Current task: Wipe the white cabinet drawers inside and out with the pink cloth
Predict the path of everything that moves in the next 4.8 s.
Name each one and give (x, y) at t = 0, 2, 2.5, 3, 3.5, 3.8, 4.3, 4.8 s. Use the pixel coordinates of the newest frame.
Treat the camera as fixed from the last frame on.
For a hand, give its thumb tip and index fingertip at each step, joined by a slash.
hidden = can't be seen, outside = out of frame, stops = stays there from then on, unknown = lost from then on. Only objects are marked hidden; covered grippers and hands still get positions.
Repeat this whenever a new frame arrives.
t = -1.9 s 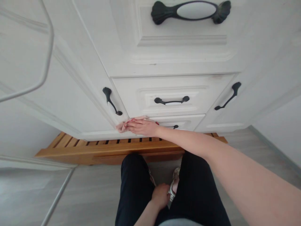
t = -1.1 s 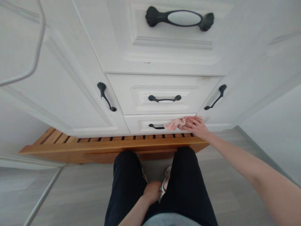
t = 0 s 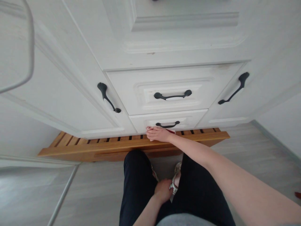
pink patterned cloth: (158, 130) (168, 166) (172, 174) (173, 165) (171, 168) (179, 175) (174, 172) (177, 169)
left hand: (171, 189)/(172, 186) (170, 174)/(164, 162) (176, 177)/(166, 164) (157, 164)/(157, 161) (154, 157)/(158, 152) (152, 154)/(154, 151) (154, 163)/(153, 161) (154, 174)/(156, 164)

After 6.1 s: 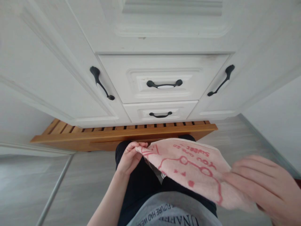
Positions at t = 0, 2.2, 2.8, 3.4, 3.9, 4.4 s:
pink patterned cloth: (193, 168) (169, 146) (169, 152) (168, 160) (176, 154) (165, 157)
left hand: (140, 149)/(139, 147) (156, 145)/(154, 145) (156, 146)/(156, 142) (168, 164)/(166, 162) (159, 143)/(171, 145) (157, 159)/(159, 160)
right hand: (243, 186)/(226, 185) (180, 137)/(178, 139) (175, 145)/(170, 139) (169, 173)/(165, 149) (176, 149)/(171, 147) (165, 154)/(162, 157)

